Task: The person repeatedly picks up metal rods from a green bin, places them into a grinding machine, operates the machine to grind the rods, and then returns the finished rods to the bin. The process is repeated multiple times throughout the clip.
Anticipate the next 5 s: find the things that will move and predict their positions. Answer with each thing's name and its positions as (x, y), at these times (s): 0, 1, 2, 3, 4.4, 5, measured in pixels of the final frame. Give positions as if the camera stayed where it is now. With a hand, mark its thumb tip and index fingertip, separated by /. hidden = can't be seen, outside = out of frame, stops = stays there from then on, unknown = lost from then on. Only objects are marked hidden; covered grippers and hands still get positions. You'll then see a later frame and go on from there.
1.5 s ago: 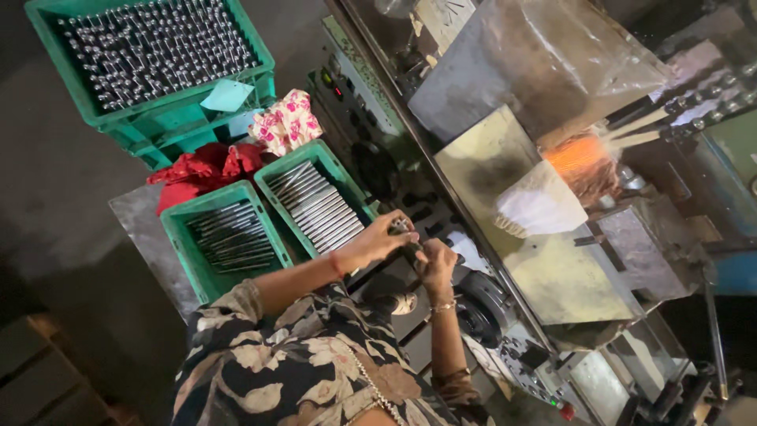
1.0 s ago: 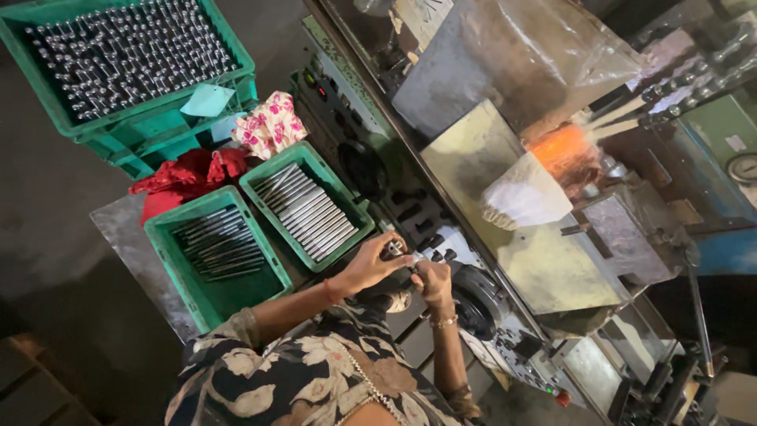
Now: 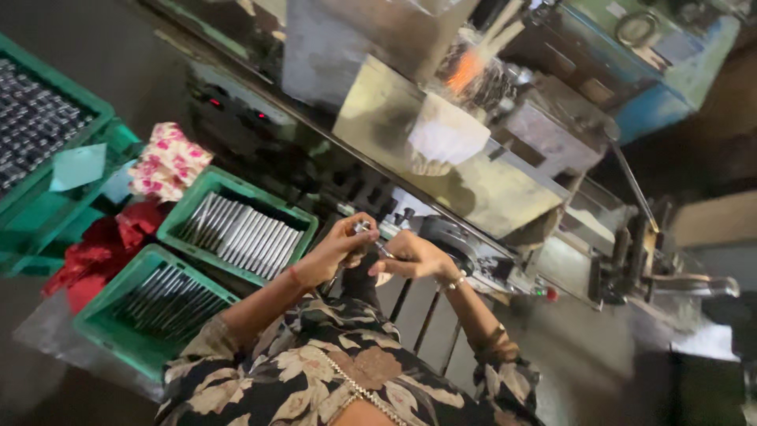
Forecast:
steel rod: (351, 246) (484, 123) (499, 75) (498, 71) (507, 51) (505, 42)
small metal key wrench: (383, 250) (585, 173) hidden hidden hidden hidden
metal ring clamp: (362, 227) (508, 98) hidden hidden (496, 31) (490, 27)
left hand: (374, 234)/(372, 235) (499, 113)/(499, 109) (501, 45)/(492, 49) (498, 47)/(488, 38) (502, 46)/(484, 37) (500, 38)/(475, 28)
right hand: (378, 269)/(390, 272) (585, 173)/(581, 173) (656, 190)/(644, 212) (657, 195)/(646, 214) (662, 195)/(654, 212) (663, 193)/(655, 210)

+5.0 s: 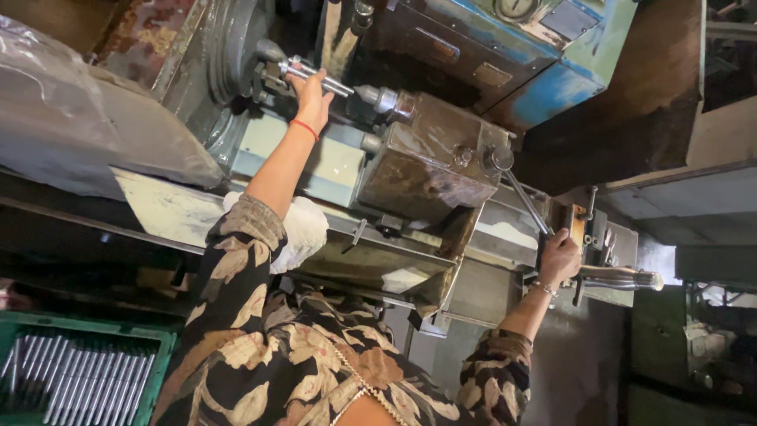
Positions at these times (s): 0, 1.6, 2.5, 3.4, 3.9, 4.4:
steel rod: (324, 79) (254, 139) hidden hidden hidden hidden
steel rod: (315, 83) (119, 321) (45, 400) (81, 361) (38, 390) (21, 405)
metal ring clamp: (296, 63) (214, 124) hidden hidden hidden hidden
metal ring clamp: (285, 67) (107, 327) (21, 415) (56, 383) (2, 421) outside
long steel lever: (528, 204) (528, 220) stops
left hand: (327, 62)/(295, 49) (127, 321)/(125, 329) (37, 419)/(36, 424) (71, 390)/(63, 382) (21, 407)/outside outside
right hand: (566, 223)/(561, 238) outside outside (183, 388)/(210, 376) outside outside

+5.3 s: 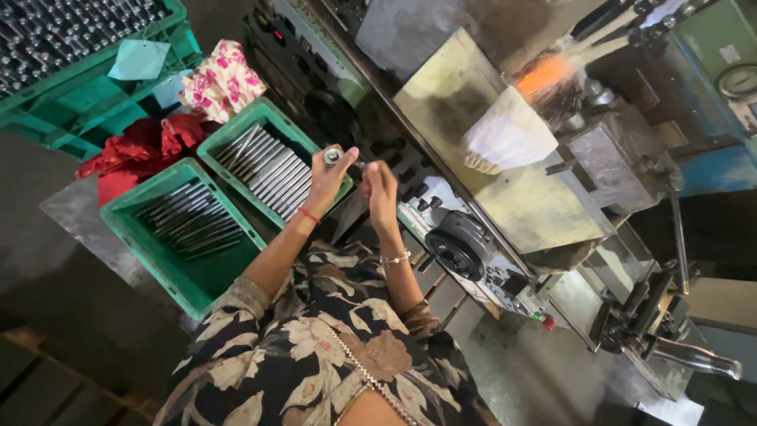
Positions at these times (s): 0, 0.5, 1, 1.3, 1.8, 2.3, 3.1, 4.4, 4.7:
steel rod: (332, 157) (320, 166) (313, 176) (270, 156) (245, 149) stops
steel rod: hidden hidden hidden hidden hidden hidden (252, 206) (314, 211) (359, 196)
small metal key wrench: (361, 166) (348, 159) (378, 139) (422, 176) (429, 232) (423, 233) (389, 210) (357, 187) (395, 209)
metal ring clamp: (334, 155) (320, 162) (354, 123) (402, 161) (405, 193) (408, 222) (371, 199) (330, 177) (364, 190)
left hand: (355, 150)/(336, 169) (344, 148)/(327, 168) (327, 164)/(317, 167) (285, 156)/(279, 143) (228, 235)/(218, 219) (236, 242)/(234, 247) (257, 197)/(251, 182) (348, 179)/(343, 182) (387, 197)/(377, 193)
right hand: (375, 164)/(368, 178) (357, 159)/(347, 157) (380, 139)/(378, 135) (425, 181)/(421, 176) (432, 235)/(430, 231) (425, 238)/(424, 233) (389, 212)/(387, 206) (359, 188)/(362, 181) (391, 211)/(393, 202)

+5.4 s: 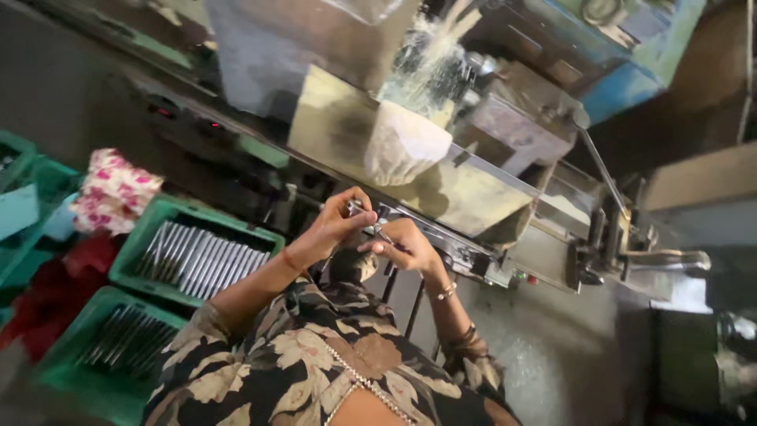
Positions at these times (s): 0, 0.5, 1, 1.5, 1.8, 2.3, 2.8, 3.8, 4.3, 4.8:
steel rod: hidden (471, 23) (455, 35) (448, 43) (447, 57) (437, 41) (435, 38) (252, 193) (226, 224) (206, 246)
steel rod: (343, 231) (412, 187) (460, 89) (440, 76) (433, 57) (445, 47) (443, 43) (443, 43) hidden hidden
small metal key wrench: (384, 238) (461, 183) (648, 179) hidden hidden hidden (612, 254) (407, 232) (261, 217) (233, 229)
metal ring clamp: hidden (425, 27) (425, 27) (430, 28) (434, 34) (418, 27) (420, 23) (252, 190) (226, 219) (206, 243)
metal ring clamp: (354, 208) (427, 161) (423, 101) (419, 58) (418, 33) (424, 32) (420, 28) (420, 28) hidden hidden
left hand: (373, 216)/(366, 215) (457, 163)/(448, 163) (483, 43)/(469, 43) (457, 33)/(447, 27) (452, 25)/(438, 22) (450, 18)/(431, 16) (451, 10)/(437, 11) (271, 189)/(253, 191) (245, 205)/(240, 231) (221, 221)/(219, 246)
right hand: (373, 247)/(367, 249) (457, 189)/(443, 198) (632, 170)/(636, 182) (625, 194)/(615, 211) (639, 185)/(629, 198) (624, 198)/(615, 212) (614, 237)/(595, 242) (401, 208)/(392, 209) (272, 208)/(264, 220) (242, 227)/(235, 228)

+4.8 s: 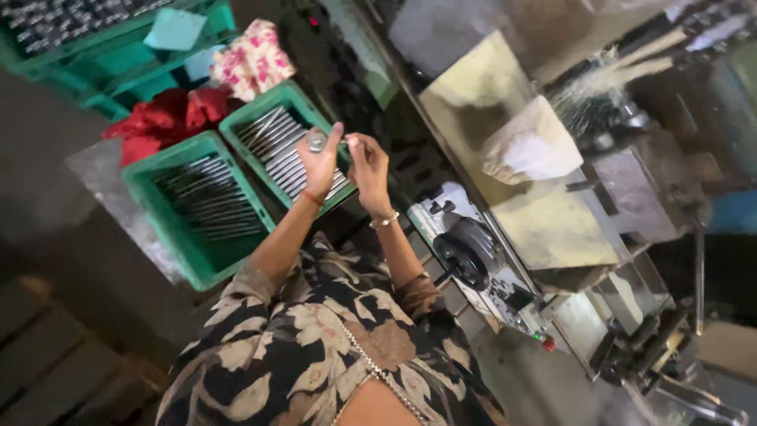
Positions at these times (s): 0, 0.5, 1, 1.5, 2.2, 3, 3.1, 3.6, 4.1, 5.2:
steel rod: (316, 143) (331, 142) (288, 142) (266, 139) stops
steel rod: hidden hidden hidden hidden (216, 187) (374, 189) (372, 200) (357, 209) (367, 218) (411, 210)
small metal key wrench: (348, 141) (356, 140) (429, 188) (433, 231) (414, 222) (404, 196) (398, 202) (403, 211) (415, 222) (449, 233)
metal ring clamp: (316, 141) (327, 132) (411, 172) (416, 214) (400, 208) (381, 185) (381, 198) (387, 188) (400, 197) (443, 194)
left hand: (341, 128)/(326, 149) (342, 141)/(339, 154) (292, 150)/(291, 137) (237, 232)/(238, 226) (225, 169)/(212, 167) (393, 199)/(390, 180) (391, 213)/(391, 192) (402, 199)/(393, 198) (414, 213)/(407, 208) (448, 207)/(441, 207)
right hand: (357, 142)/(348, 141) (353, 134)/(352, 127) (432, 192)/(432, 187) (434, 233)/(434, 228) (415, 228)/(415, 223) (413, 200)/(403, 201) (411, 199)/(401, 211) (399, 217)/(410, 218) (407, 227)/(421, 224) (437, 245)/(430, 247)

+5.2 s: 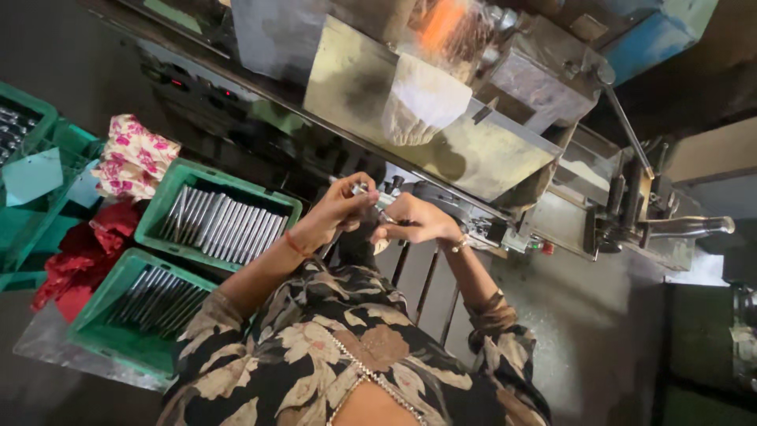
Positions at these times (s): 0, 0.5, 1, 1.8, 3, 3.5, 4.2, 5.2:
steel rod: (343, 215) (364, 188) (396, 117) (475, 30) (463, 36) (471, 20) outside outside
small metal key wrench: (386, 217) (401, 195) (552, 146) hidden hidden hidden hidden hidden
metal ring clamp: (360, 188) (376, 168) (396, 111) hidden hidden hidden outside outside
long steel lever: (629, 131) (629, 131) (629, 131) (624, 116) (623, 122) (619, 125) (625, 120) (618, 125)
left hand: (373, 195)/(369, 197) (388, 175)/(383, 178) (410, 124)/(406, 113) outside outside outside outside outside
right hand: (381, 234)/(378, 237) (390, 206)/(396, 213) (544, 140)/(543, 143) (658, 132)/(648, 153) (663, 139)/(652, 157) (654, 146)/(642, 165) (667, 136)/(656, 154) (651, 146)/(642, 164)

